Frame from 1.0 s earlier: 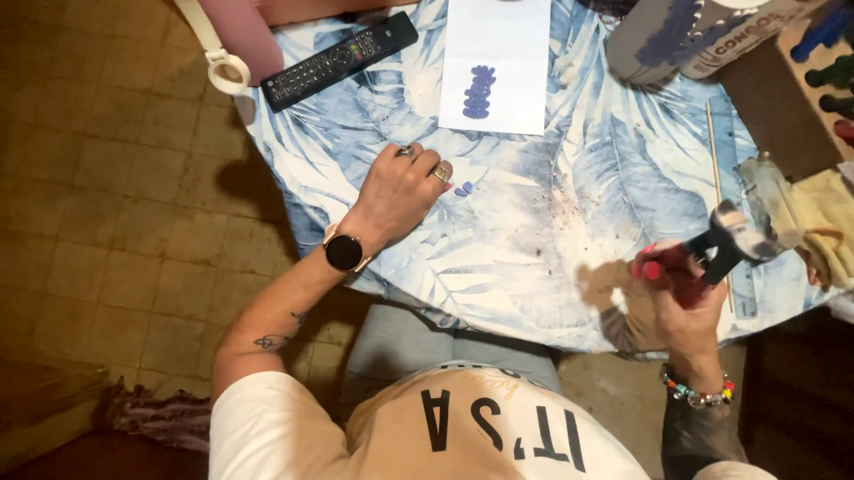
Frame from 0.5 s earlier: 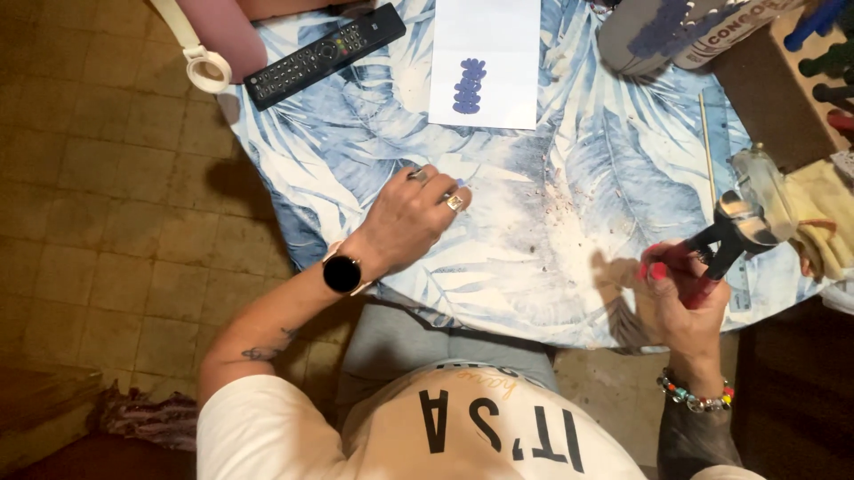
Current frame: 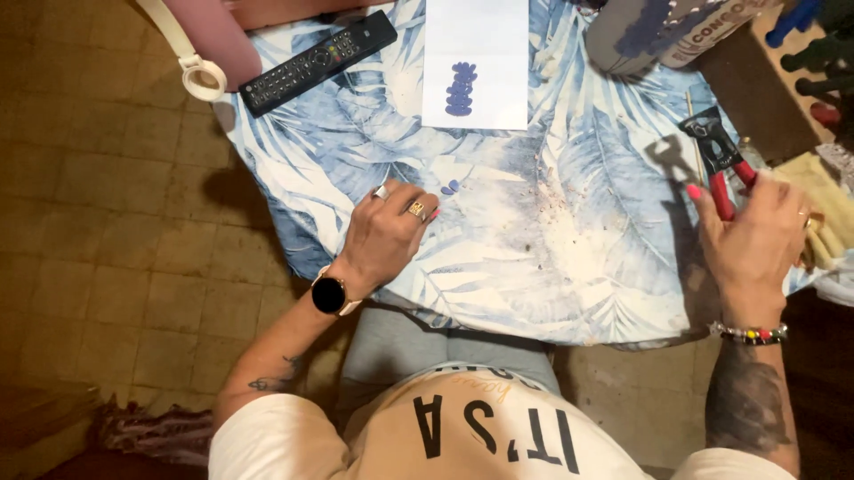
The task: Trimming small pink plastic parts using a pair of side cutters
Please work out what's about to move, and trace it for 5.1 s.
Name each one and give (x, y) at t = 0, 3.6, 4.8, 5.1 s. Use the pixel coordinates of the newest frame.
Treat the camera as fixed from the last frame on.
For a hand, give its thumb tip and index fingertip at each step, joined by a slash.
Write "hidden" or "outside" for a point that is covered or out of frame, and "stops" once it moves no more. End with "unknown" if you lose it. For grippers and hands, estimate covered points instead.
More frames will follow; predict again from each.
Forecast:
red-handled cutters: (721, 157) (698, 167) (681, 173) (682, 173)
right hand: (694, 189)/(749, 178) (679, 202)/(723, 168) (662, 207)/(710, 170) (666, 208)/(712, 168)

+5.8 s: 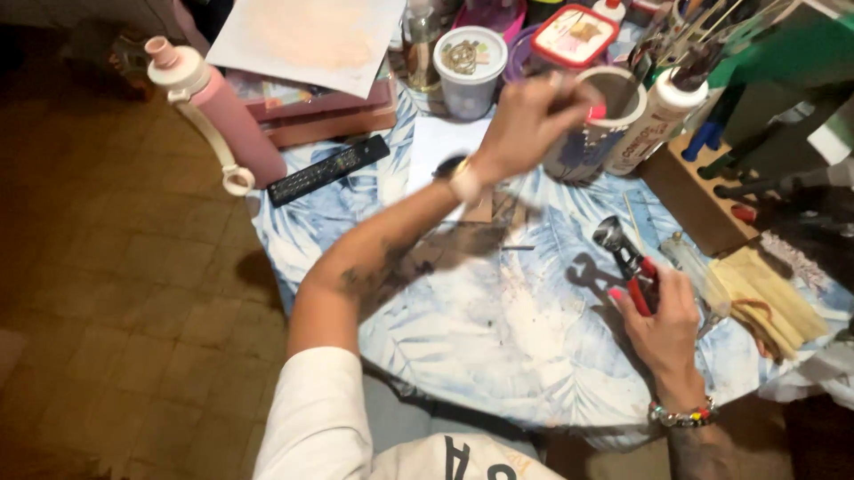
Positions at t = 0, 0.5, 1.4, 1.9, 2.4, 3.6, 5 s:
red-handled cutters: (627, 261) (579, 235) (554, 234) (548, 243) (560, 241) (550, 256) (551, 258)
small blue-purple piece: hidden (532, 239) (529, 252) (515, 242) (501, 232) (508, 244) (510, 248)
left hand: (592, 107)/(592, 110) (524, 232)/(527, 227) (520, 240)/(525, 251) (519, 264)/(518, 274) (498, 225)/(500, 250) (504, 239)/(496, 253) (506, 245)/(501, 254)
right hand: (615, 291)/(646, 262) (537, 260)/(557, 228) (537, 256)/(551, 239) (538, 266)/(549, 248) (569, 268)/(570, 244) (571, 288)/(565, 257) (572, 289)/(568, 260)

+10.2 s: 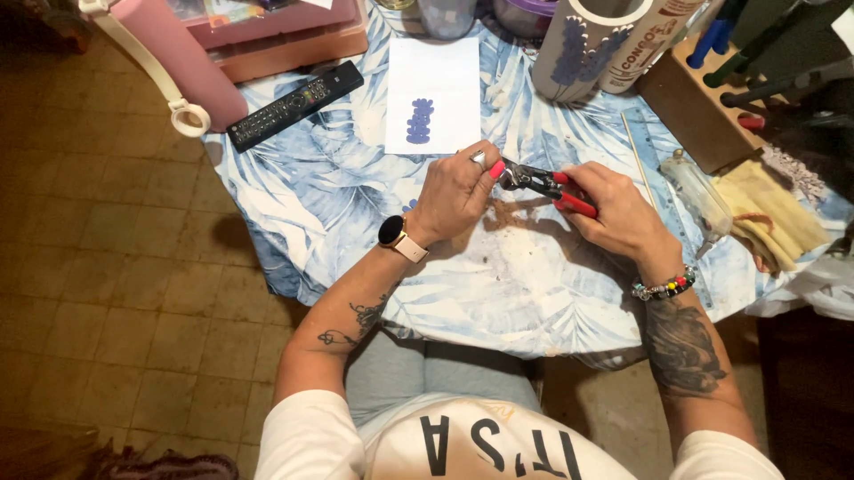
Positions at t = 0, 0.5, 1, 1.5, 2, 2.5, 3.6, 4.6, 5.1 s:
small blue-purple piece: (503, 173) (504, 174) (507, 178) (505, 180) (503, 180) (504, 173) (505, 187) (500, 191) (504, 172)
left hand: (501, 166)/(493, 178) (500, 166)/(495, 180) (502, 170)/(497, 183) (500, 174)/(494, 182) (498, 172)/(491, 181) (500, 167)/(497, 179) (502, 178)/(491, 191) (499, 183)/(488, 194) (503, 167)/(498, 178)

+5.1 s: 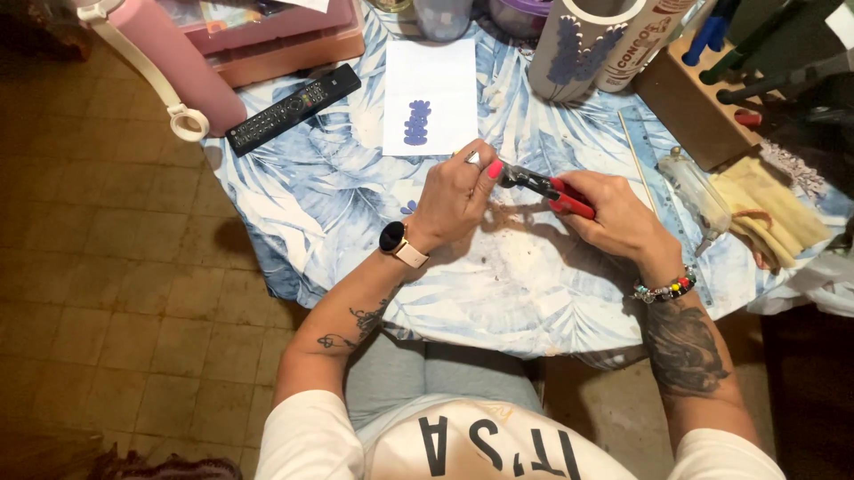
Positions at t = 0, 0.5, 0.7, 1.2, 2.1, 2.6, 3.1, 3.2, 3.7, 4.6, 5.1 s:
small blue-purple piece: (500, 172) (498, 180) (498, 182) (499, 177) (500, 186) (499, 193) (497, 174) (497, 175) (497, 176) (501, 183) (497, 192)
left hand: (499, 167)/(494, 179) (494, 174)/(488, 182) (493, 176)/(490, 183) (498, 172)/(490, 183) (499, 176)/(486, 193) (498, 183)/(487, 193) (495, 169)/(491, 184) (497, 169)/(494, 181) (494, 168)/(492, 182) (498, 174)/(491, 185) (492, 185)/(486, 191)

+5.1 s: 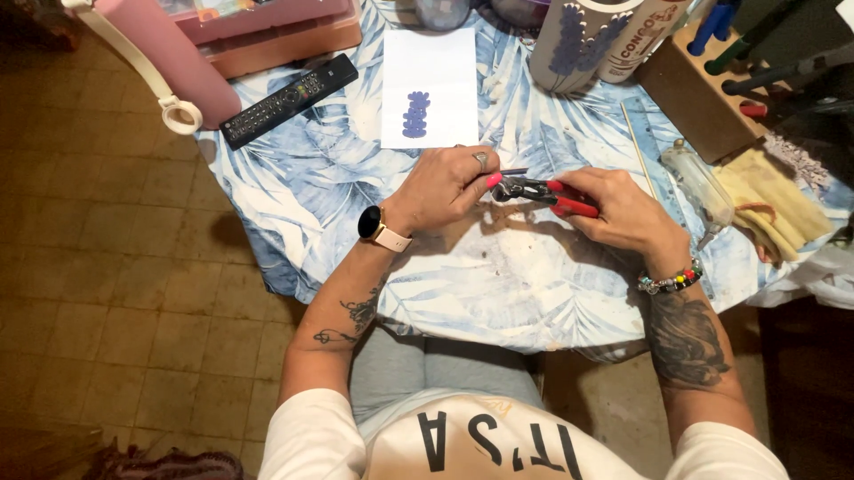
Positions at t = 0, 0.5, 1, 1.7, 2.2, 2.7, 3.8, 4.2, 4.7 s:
red-handled cutters: (543, 192) (545, 178) (546, 183) (544, 182) (547, 182) (546, 182) (548, 183) (551, 168) (600, 150)
small blue-purple piece: (499, 184) (500, 163) (501, 168) (498, 165) (501, 168) (500, 171) (500, 172) (498, 161) hidden
left hand: (495, 177)/(488, 183) (496, 156)/(493, 165) (498, 159)/(493, 170) (496, 160)/(490, 172) (498, 160)/(492, 173) (498, 164)/(490, 172) (496, 167)/(493, 176) (494, 158)/(492, 175) (524, 181)/(518, 201)
right hand: (566, 219)/(552, 184) (563, 211)/(554, 177) (567, 214)/(556, 176) (565, 215)/(553, 181) (566, 212)/(556, 179) (566, 215)/(555, 177) (566, 209)/(563, 188) (559, 196)/(561, 169) (548, 193)/(557, 169)

